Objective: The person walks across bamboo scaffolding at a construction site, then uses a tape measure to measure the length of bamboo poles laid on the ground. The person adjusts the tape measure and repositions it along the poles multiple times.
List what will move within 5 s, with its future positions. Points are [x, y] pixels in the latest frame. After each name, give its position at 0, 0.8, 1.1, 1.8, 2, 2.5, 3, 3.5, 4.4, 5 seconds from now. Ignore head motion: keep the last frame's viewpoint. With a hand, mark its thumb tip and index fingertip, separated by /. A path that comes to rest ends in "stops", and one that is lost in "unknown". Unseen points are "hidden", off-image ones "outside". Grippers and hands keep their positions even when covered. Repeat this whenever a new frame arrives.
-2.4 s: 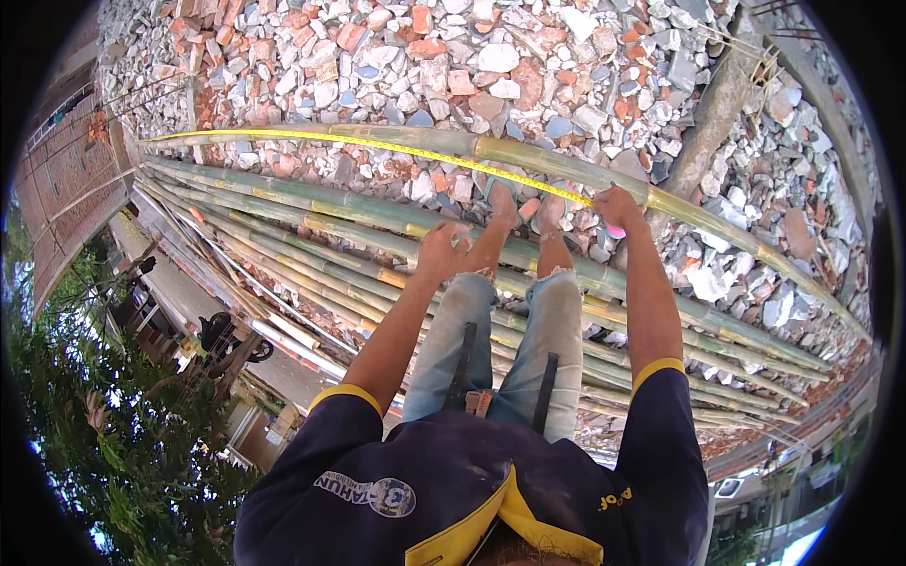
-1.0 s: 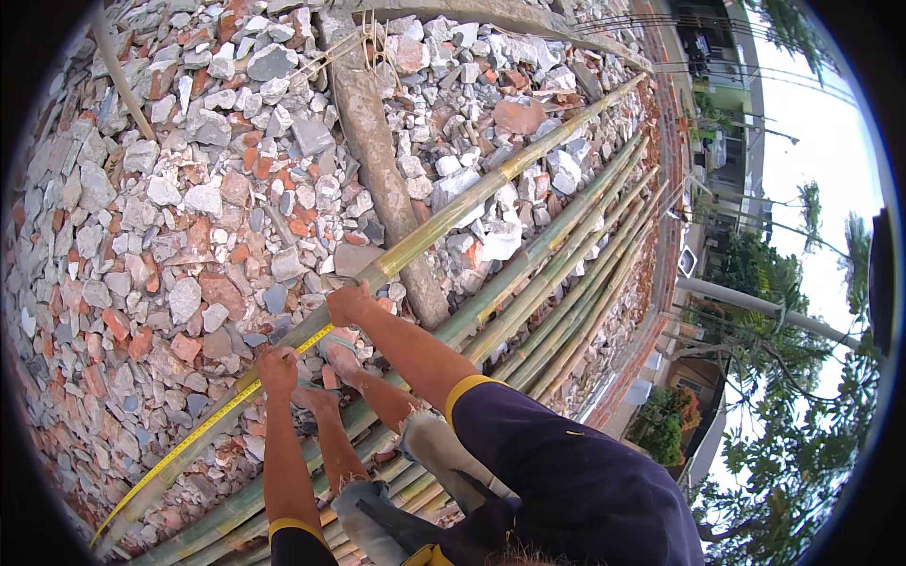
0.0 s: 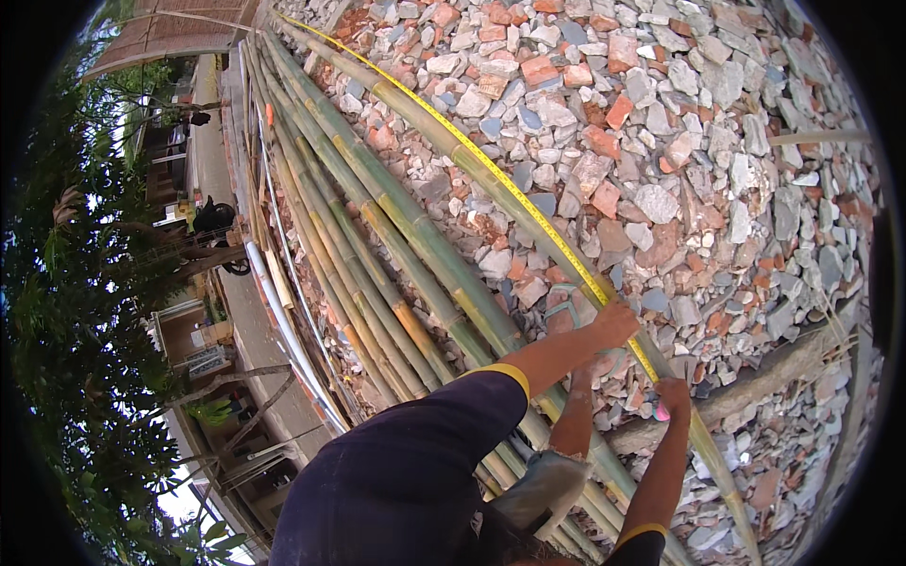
pink and teal tape measure with yellow blade: [662, 410] [665, 412] [667, 411] [650, 394] stops
left hand: [623, 335]/[625, 330] [623, 332]/[624, 331] [624, 332]/[623, 331] [620, 336]/[624, 333] [620, 338]/[625, 333] [585, 298]/[584, 290] [584, 284]/[582, 287] [582, 278]/[579, 284] [591, 295]/[588, 300] [611, 328]/[608, 332]
right hand: [656, 390]/[655, 388] [659, 391]/[660, 388] [659, 390]/[661, 388] [645, 370]/[646, 371] stops

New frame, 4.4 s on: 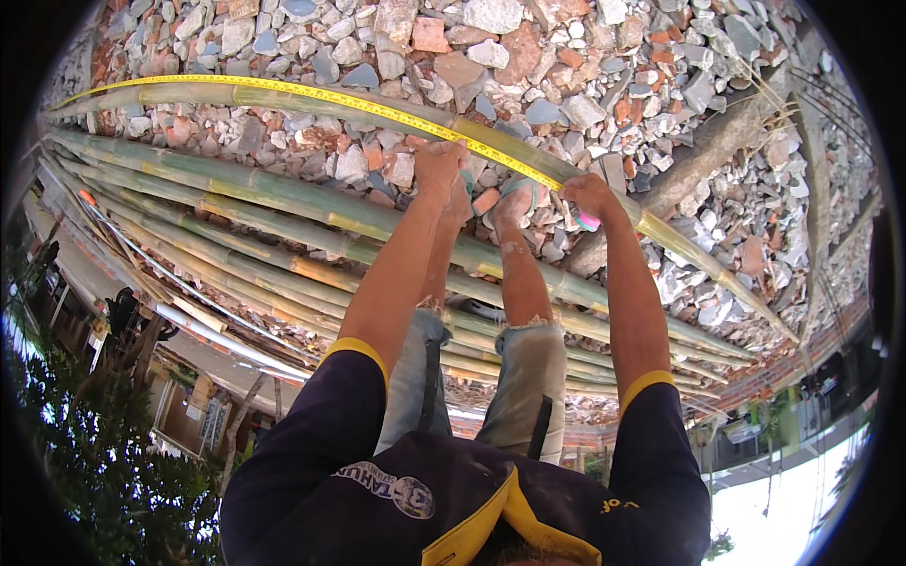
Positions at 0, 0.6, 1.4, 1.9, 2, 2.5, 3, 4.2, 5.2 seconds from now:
pink and teal tape measure with yellow blade: [586, 218] [587, 220] [588, 217] [588, 217] [591, 217] [593, 217] [589, 217] [581, 221] [606, 226]
left hand: [463, 144]/[463, 151] [506, 167]/[505, 173] [513, 171]/[511, 171] [507, 163]/[507, 166] [508, 160]/[507, 163] [507, 157]/[507, 162] [534, 186]/[529, 192] [530, 182]/[518, 185] [538, 183]/[530, 185]
right hand: [566, 193]/[564, 193] [565, 194]/[563, 195] [566, 193]/[565, 195] [568, 196]/[566, 198] [573, 195]/[570, 199] [572, 195]/[572, 194] [568, 192]/[569, 193] [565, 207]/[563, 204] [586, 196]/[582, 202]

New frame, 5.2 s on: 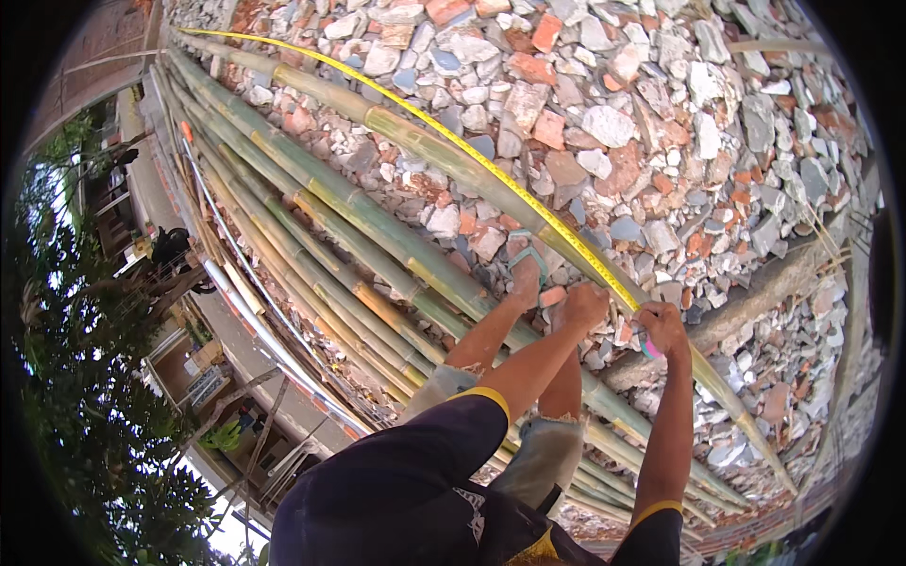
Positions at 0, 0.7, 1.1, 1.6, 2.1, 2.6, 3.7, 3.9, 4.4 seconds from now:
pink and teal tape measure with yellow blade: [651, 347] [660, 347] [660, 351] [655, 373] [626, 422] [641, 439] [653, 440] stops
left hand: [604, 293]/[595, 293] [608, 292]/[601, 291] [609, 292]/[604, 292] [616, 291]/[611, 289] [619, 295]/[614, 294] [620, 293]/[613, 293] [618, 298]/[609, 293] [613, 292]/[604, 296] [606, 290]/[593, 296]
right hand: [642, 315]/[637, 320] [645, 319]/[643, 326] [648, 319]/[647, 329] [631, 317]/[630, 319] [605, 373]/[603, 366] [633, 384]/[630, 392] [654, 389]/[652, 399] [652, 389]/[652, 401] [647, 400]/[649, 409]

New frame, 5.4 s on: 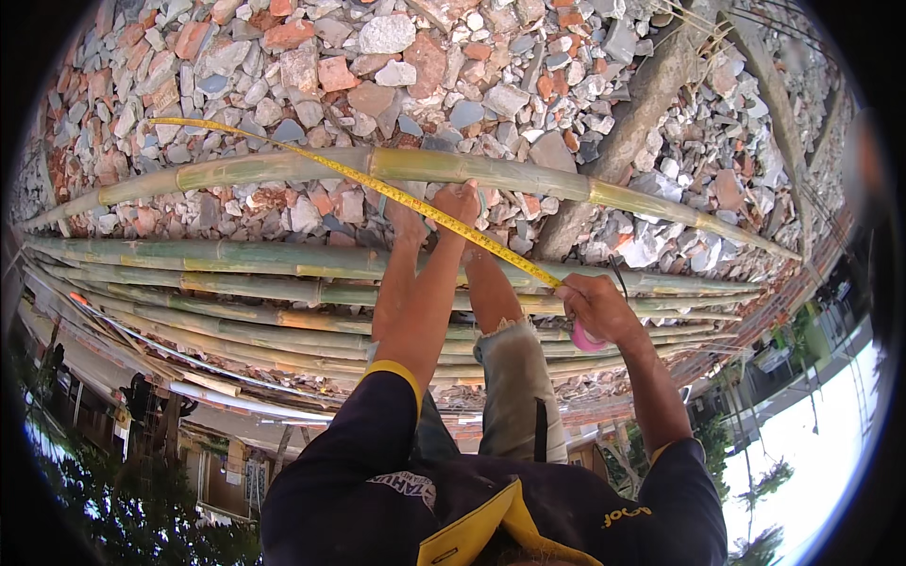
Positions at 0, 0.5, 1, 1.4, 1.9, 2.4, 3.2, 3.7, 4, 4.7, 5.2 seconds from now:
pink and teal tape measure with yellow blade: [587, 334] [552, 353] [553, 369] [568, 388] [557, 391] [514, 457] [492, 501] [373, 486] [191, 495] [198, 496] [252, 510]
left hand: [470, 184]/[464, 194] [462, 183]/[456, 192] [456, 180]/[443, 191] [409, 192]/[432, 199] [321, 219]/[349, 207] [355, 374]/[381, 336] [543, 488]/[539, 416] [430, 498]/[409, 471] [243, 496]/[219, 462] [240, 473]/[224, 450] [296, 478]/[281, 451]
right hand: [563, 291]/[569, 300] [522, 314]/[527, 316] [531, 333]/[533, 337] [550, 355]/[554, 363] [532, 356]/[537, 360] [489, 428]/[489, 425] [549, 500]/[528, 496] [636, 465]/[635, 460] [674, 448]/[674, 443] [650, 443]/[650, 436] [627, 430]/[619, 422]

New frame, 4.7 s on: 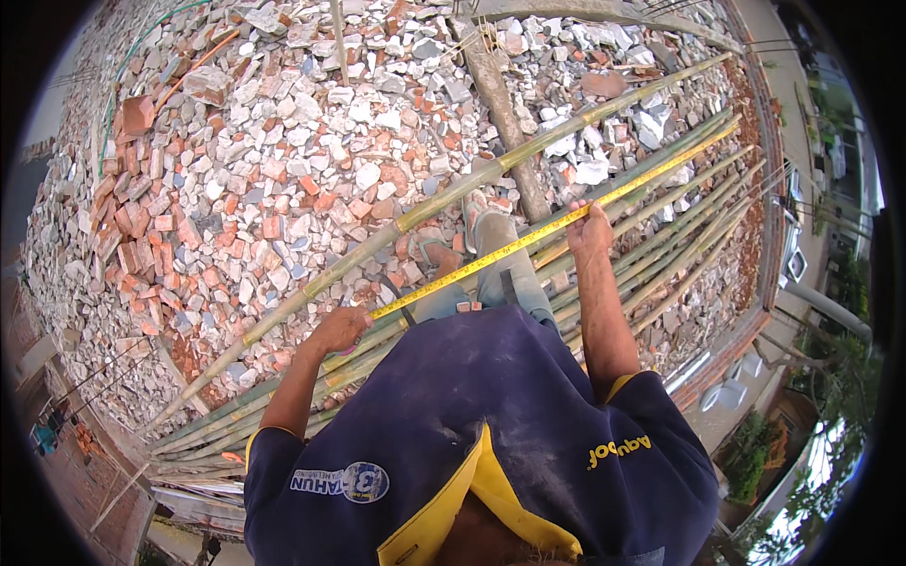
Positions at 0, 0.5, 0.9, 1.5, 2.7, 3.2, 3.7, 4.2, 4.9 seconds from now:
pink and teal tape measure with yellow blade: [344, 342] [372, 316] [397, 318] [413, 358] [444, 317] [421, 302] [433, 278] [571, 172] [618, 152]
left hand: [368, 320]/[362, 328] [392, 293]/[388, 300] [422, 284]/[411, 297] [430, 324]/[422, 340] [463, 283]/[460, 288] [455, 273]/[445, 282] [452, 255]/[446, 268] [586, 154]/[579, 164] [636, 144]/[629, 151]
right hand: [595, 204]/[589, 201] [543, 199]/[535, 200] [595, 165]/[588, 163] [650, 103]/[643, 101] [620, 135]/[612, 133] [625, 171]/[620, 169] [689, 123]/[684, 123] [672, 111]/[669, 112] [688, 120]/[685, 118]

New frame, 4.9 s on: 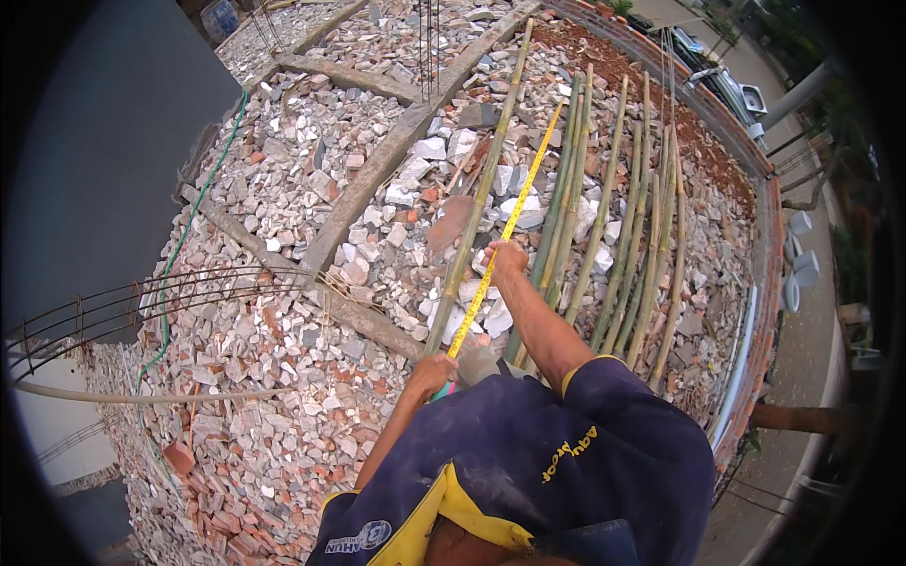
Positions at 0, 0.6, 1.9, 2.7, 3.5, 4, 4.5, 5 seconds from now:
pink and teal tape measure with yellow blade: [440, 388] [439, 338] [499, 144] [519, 134] [520, 143] stops
left hand: [451, 362]/[454, 367] [445, 317]/[447, 322] [503, 120]/[501, 127] [520, 113]/[518, 120] [520, 120]/[521, 127] stops
right hand: [500, 241]/[496, 242] [497, 188]/[493, 188] [515, 69]/[515, 66] [527, 60]/[527, 56] [527, 69]/[528, 67] stops

